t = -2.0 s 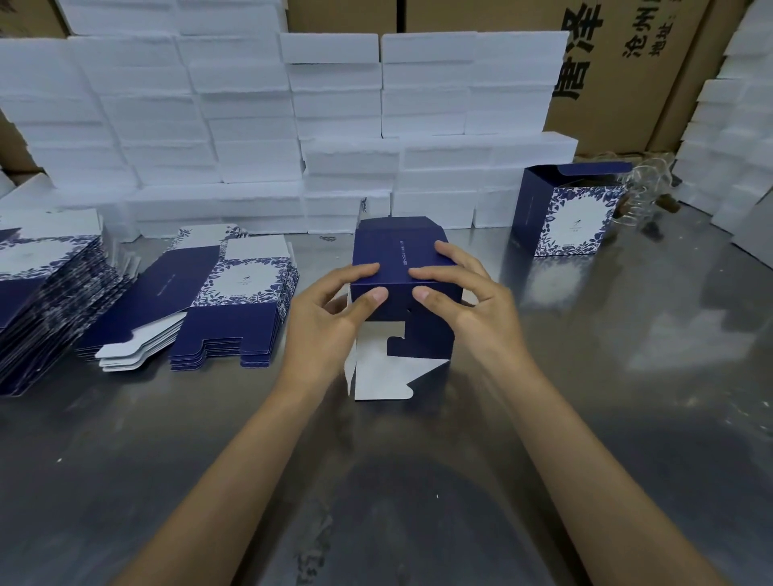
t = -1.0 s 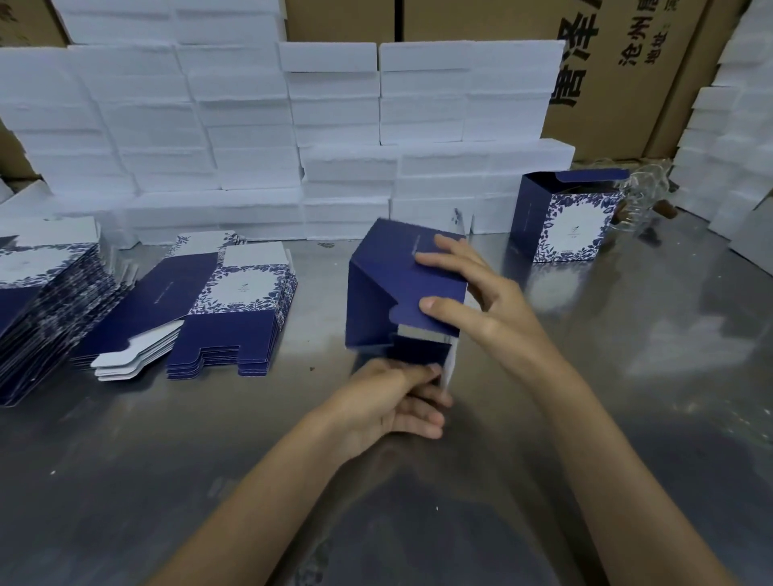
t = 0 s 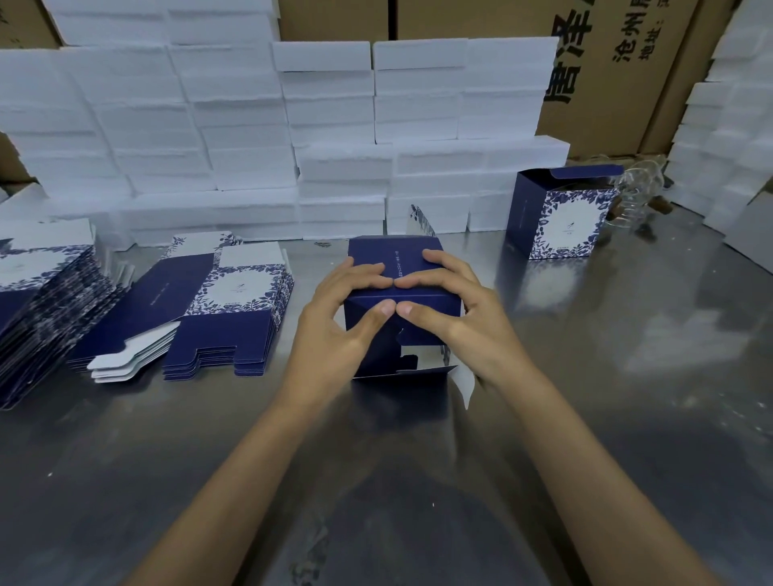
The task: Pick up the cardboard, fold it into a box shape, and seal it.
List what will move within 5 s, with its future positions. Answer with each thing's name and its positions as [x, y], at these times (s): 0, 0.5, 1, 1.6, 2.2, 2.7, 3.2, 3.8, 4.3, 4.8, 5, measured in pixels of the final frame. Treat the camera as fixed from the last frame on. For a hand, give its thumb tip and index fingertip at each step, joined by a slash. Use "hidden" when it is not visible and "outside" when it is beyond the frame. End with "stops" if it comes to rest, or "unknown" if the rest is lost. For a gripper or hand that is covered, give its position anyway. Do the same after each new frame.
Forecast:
navy floral cardboard box: [401, 307] [400, 305] [399, 302] [402, 302] [393, 298] [387, 293] [399, 293] [407, 282] [406, 310] [421, 316] [420, 316]
left hand: [387, 305]/[387, 283] [386, 303]/[389, 286] [383, 301]/[390, 283] [380, 302]/[389, 280] [367, 293]/[379, 274] [390, 340]/[387, 308] [391, 349]/[350, 262] [378, 280]/[360, 251] [358, 276]/[328, 245] [364, 263]/[367, 285] [384, 267]/[367, 307]
right hand: [400, 308]/[399, 283] [398, 307]/[401, 285] [406, 303]/[404, 282] [415, 301]/[414, 280] [469, 318]/[430, 265] [433, 371]/[414, 279] [411, 312]/[433, 282] [438, 267]/[428, 274] [464, 273]/[458, 260] [424, 281]/[461, 230] [424, 283]/[459, 234]

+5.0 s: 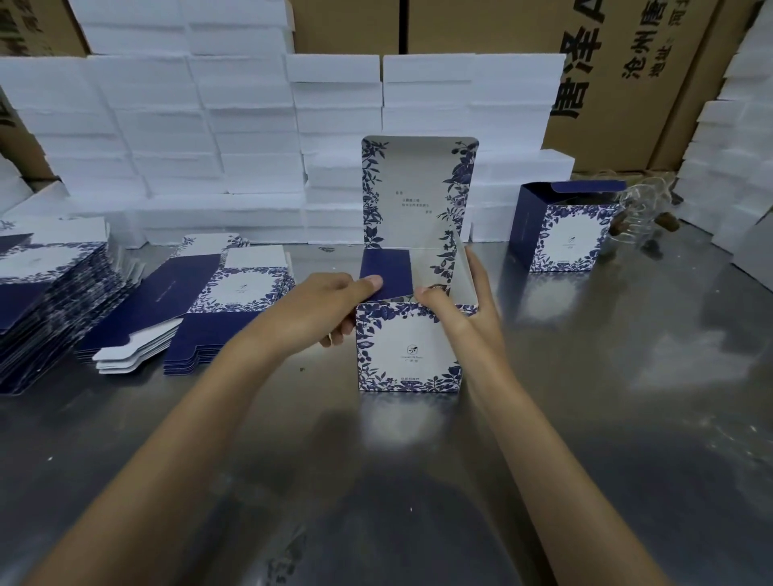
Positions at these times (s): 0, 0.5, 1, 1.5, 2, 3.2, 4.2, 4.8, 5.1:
navy floral cardboard box: [411, 324] [416, 324] [423, 324] [426, 328] [425, 332] [416, 338] [420, 336] [422, 340] [422, 347]
left hand: [377, 274]/[359, 313] [371, 269]/[349, 292] [367, 264]/[352, 276] [377, 250]/[370, 253] [385, 273]/[381, 251] [382, 279]/[383, 256] [404, 252]/[411, 256] [378, 252]/[391, 265] [368, 260]/[403, 235]
right hand: [415, 292]/[454, 244] [417, 297]/[459, 249] [421, 299]/[453, 250] [490, 243]/[442, 263] [455, 273]/[462, 316] [453, 272]/[493, 285] [419, 250]/[416, 265] [427, 249]/[429, 262] [418, 284]/[428, 288]

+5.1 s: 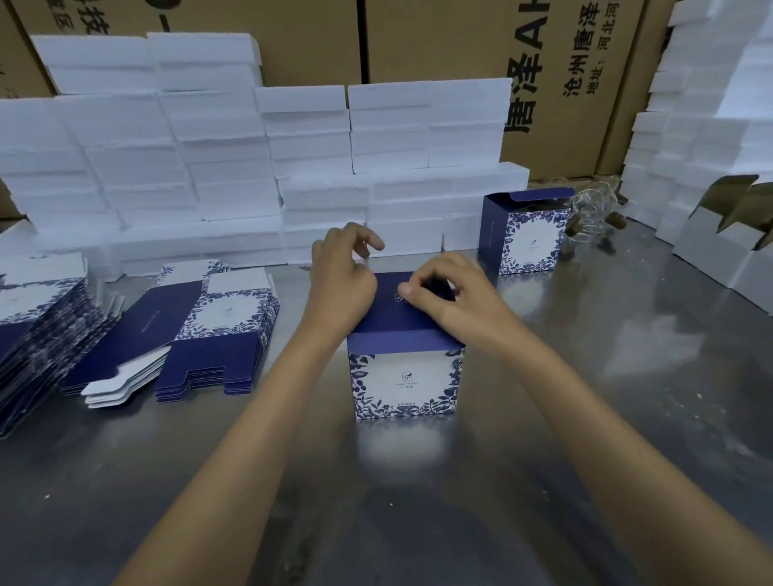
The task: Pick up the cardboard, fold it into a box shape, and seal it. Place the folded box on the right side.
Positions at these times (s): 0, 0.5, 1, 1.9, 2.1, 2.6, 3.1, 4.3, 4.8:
navy floral cardboard box: [406, 348] [407, 349] [417, 336] [552, 254] [549, 249] [553, 253] stops
navy floral cardboard box: [187, 319] [187, 319] [187, 319] [187, 319] [187, 319] [187, 319] [187, 319] [189, 316] [285, 231]
left hand: [350, 275]/[380, 250] [394, 344]/[393, 327] [394, 336]/[401, 310] [543, 265]/[545, 231] [542, 257]/[543, 224] [515, 295]/[496, 258] [403, 330]/[417, 316] [199, 317]/[188, 318] [213, 297]/[157, 274]
right hand: [398, 293]/[407, 296] [408, 343]/[412, 325] [450, 329]/[431, 310] [535, 281]/[560, 243] [532, 271]/[559, 235] [531, 300]/[556, 235] [463, 359]/[450, 294] [230, 308]/[235, 303] [343, 265]/[344, 270]

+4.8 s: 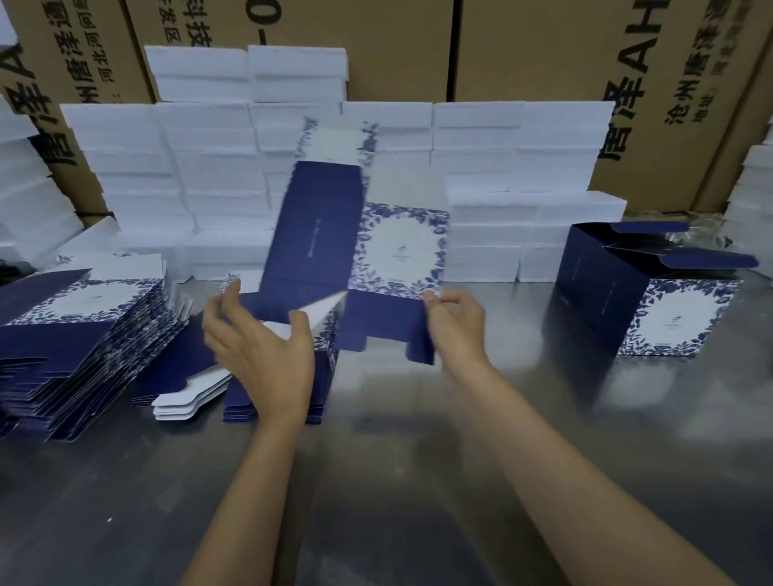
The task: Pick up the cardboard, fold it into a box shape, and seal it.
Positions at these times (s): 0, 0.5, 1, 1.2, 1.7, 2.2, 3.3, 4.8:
navy floral cardboard box: [356, 248] [450, 293] [469, 340] [476, 340] [451, 353] [457, 380] [452, 348] [451, 349]
left hand: [291, 315]/[239, 285] [419, 350]/[414, 319] [469, 423]/[466, 349] [441, 360]/[400, 316] [420, 367]/[404, 331] [401, 332]/[415, 348] [464, 337]/[465, 322] [442, 364]/[453, 328]
right hand: [427, 292]/[427, 297] [533, 372]/[512, 362] [549, 363]/[534, 354] [559, 361]/[545, 349] [539, 363]/[526, 347] [552, 348]/[531, 347] [496, 367]/[514, 333] [500, 371]/[547, 399]

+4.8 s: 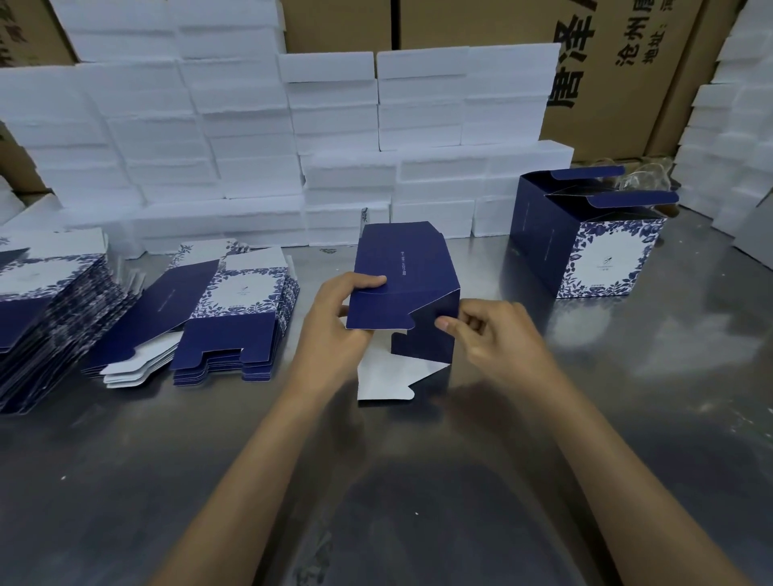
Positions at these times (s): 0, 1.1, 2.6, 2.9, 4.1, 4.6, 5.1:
navy floral cardboard box: [405, 304] [414, 306] [415, 309] [416, 308] [419, 304] [417, 309] [419, 312]
left hand: [375, 315]/[384, 280] [410, 349]/[395, 278] [395, 307]/[402, 288] [388, 306]/[394, 284] [382, 375]/[374, 407] [407, 317]/[409, 284] [415, 312]/[417, 295]
right hand: [436, 319]/[477, 341] [419, 317]/[427, 277] [424, 304]/[423, 287] [437, 300]/[430, 285] [438, 314]/[421, 290] [433, 315]/[436, 285] [427, 315]/[427, 301]

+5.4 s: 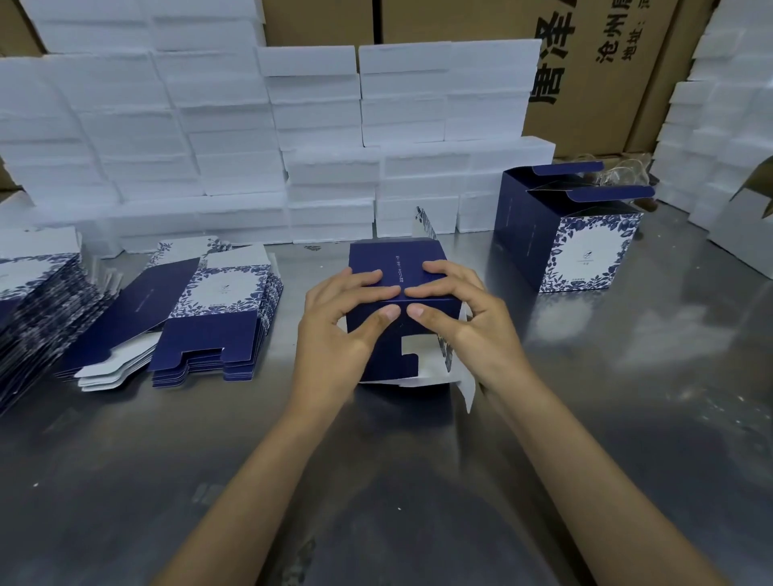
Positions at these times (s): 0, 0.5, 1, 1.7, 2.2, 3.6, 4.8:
navy floral cardboard box: [402, 311] [404, 309] [413, 307] [399, 299] [402, 299] [395, 289] [423, 321]
left hand: [394, 307]/[397, 286] [385, 304]/[390, 286] [421, 362]/[410, 304] [396, 338]/[383, 274] [389, 355]/[374, 268] [385, 289]/[319, 255] [375, 275]/[390, 270]
right hand: [411, 311]/[410, 294] [417, 307]/[412, 292] [429, 298]/[424, 276] [404, 346]/[420, 279] [416, 316]/[431, 285] [451, 283]/[437, 294] [435, 287]/[459, 236]

